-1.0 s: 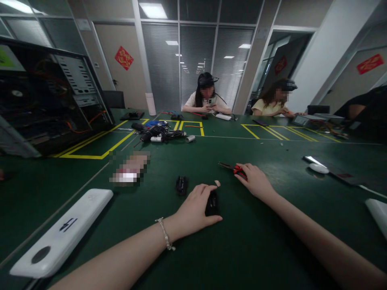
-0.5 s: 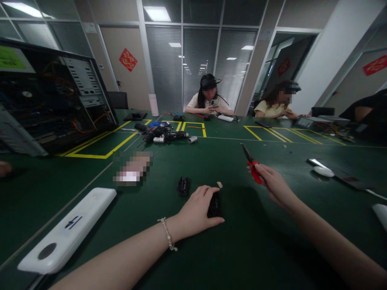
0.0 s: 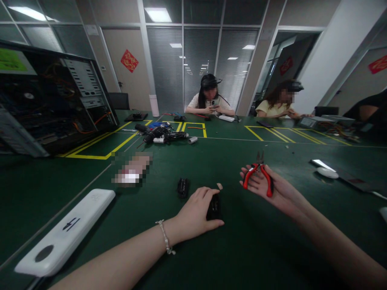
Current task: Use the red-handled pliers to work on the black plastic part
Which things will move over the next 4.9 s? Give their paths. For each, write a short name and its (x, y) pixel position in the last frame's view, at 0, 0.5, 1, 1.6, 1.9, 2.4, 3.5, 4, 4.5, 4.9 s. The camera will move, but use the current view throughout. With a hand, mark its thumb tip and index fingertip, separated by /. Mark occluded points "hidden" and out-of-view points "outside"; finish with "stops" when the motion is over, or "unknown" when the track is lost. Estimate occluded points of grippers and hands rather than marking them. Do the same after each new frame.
red-handled pliers: (259, 172) (264, 176) (263, 171) (239, 187) (234, 193) (231, 195) stops
right hand: (262, 168)/(251, 166) (268, 165)/(250, 166) (257, 171)/(252, 162) (245, 191)/(237, 181) (240, 194)/(232, 185) (237, 197)/(230, 188) (238, 197)/(231, 190) stops

